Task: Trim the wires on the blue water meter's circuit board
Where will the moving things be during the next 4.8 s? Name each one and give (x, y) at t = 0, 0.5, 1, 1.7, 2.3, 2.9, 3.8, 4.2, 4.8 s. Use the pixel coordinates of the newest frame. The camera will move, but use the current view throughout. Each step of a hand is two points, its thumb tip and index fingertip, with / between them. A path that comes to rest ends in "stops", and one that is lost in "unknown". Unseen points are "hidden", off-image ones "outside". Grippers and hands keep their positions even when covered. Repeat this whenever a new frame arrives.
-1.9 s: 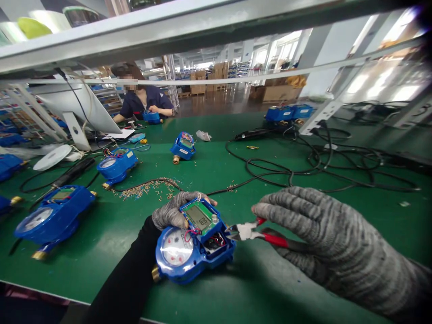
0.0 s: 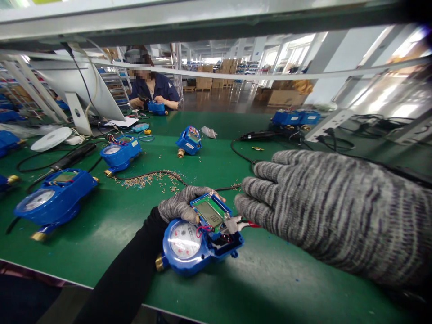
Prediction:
blue water meter with open LCD circuit board: (200, 238) (200, 240) (199, 239) (199, 239) (200, 240) (200, 241) (199, 241) (199, 242) (198, 253)
red-handled cutting pliers: (243, 223) (248, 224) (245, 220) (245, 221) (246, 224) (248, 229) (245, 228) (308, 217) (288, 254)
left hand: (196, 224)/(216, 198) (196, 227)/(216, 199) (197, 227)/(218, 198) (196, 226)/(219, 199) (195, 230)/(220, 202) (196, 230)/(221, 203) (196, 231)/(222, 203) (197, 230)/(220, 203) (201, 236)/(185, 205)
right hand: (262, 196)/(244, 207) (259, 206)/(233, 200) (261, 204)/(235, 203) (255, 198)/(239, 204) (259, 207)/(243, 213) (261, 208)/(245, 213) (253, 212)/(241, 212) (290, 215)/(289, 203) (283, 277)/(285, 248)

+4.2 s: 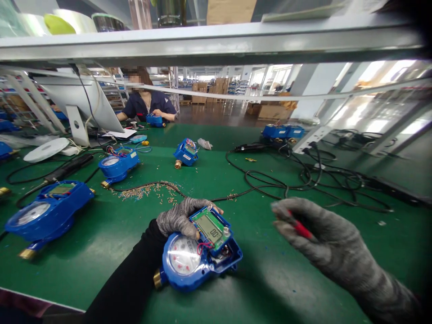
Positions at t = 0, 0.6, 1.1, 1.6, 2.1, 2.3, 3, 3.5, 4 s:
blue water meter with open LCD circuit board: (199, 252) (198, 264) (199, 267) (200, 266) (200, 265) (200, 265) (200, 265) (201, 267) (203, 267)
red-handled cutting pliers: (297, 225) (285, 264) (246, 253) (243, 252) stops
left hand: (196, 240)/(218, 213) (200, 247)/(184, 215) (196, 248)/(185, 219) (193, 252)/(187, 218) (194, 254)/(191, 220) (193, 252)/(187, 220) (197, 253)/(190, 223) stops
right hand: (282, 224)/(280, 212) (280, 287)/(281, 257) (255, 269)/(247, 246) (256, 265)/(246, 247) (255, 268)/(245, 252) (250, 268)/(242, 250) (249, 272)/(244, 247) (252, 269)/(247, 248) (254, 269)/(246, 248)

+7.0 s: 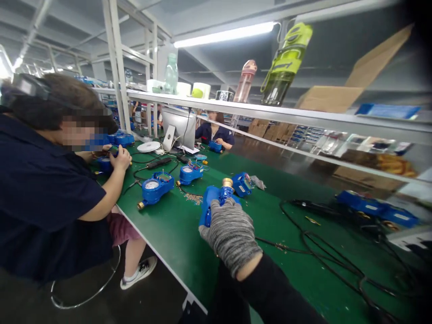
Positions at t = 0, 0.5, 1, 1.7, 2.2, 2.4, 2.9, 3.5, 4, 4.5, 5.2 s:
blue water meter with open LCD circuit board: (217, 207) (247, 237) (264, 279) (271, 273) (273, 272) (272, 270) (273, 273) (275, 274) (273, 274) (279, 269) (284, 268)
left hand: (138, 144)/(140, 141) (234, 201)/(231, 195) (275, 250)/(262, 227) (277, 249)/(266, 223) (277, 249)/(267, 225) (276, 252)/(268, 226) (274, 257)/(268, 229) (274, 264)/(271, 233) (269, 262)/(270, 232) (280, 262)/(277, 230) (286, 262)/(280, 231)
right hand: (204, 228)/(215, 205) (254, 254)/(250, 233) (303, 298)/(294, 286) (288, 256)/(282, 256) (288, 258)/(283, 261) (290, 259)/(287, 265) (301, 264)/(300, 263) (301, 268)/(305, 270) (300, 264)/(296, 269) (299, 263)/(292, 267) (293, 258)/(278, 245)

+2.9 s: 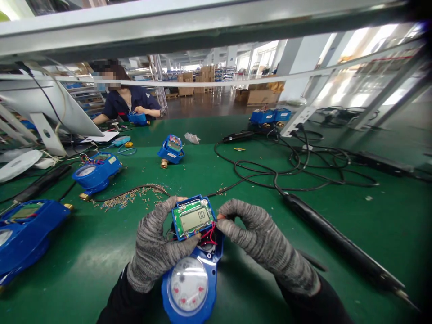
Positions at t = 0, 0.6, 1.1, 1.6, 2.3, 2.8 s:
left hand: (195, 231)/(180, 201) (198, 238)/(184, 204) (194, 238)/(182, 203) (197, 240)/(182, 202) (198, 242)/(184, 201) (201, 245)/(184, 202)
right hand: (220, 221)/(220, 219) (222, 225)/(225, 225) (219, 222)/(220, 226) (216, 225)/(215, 229) (204, 229)/(191, 217) (201, 232)/(188, 217)

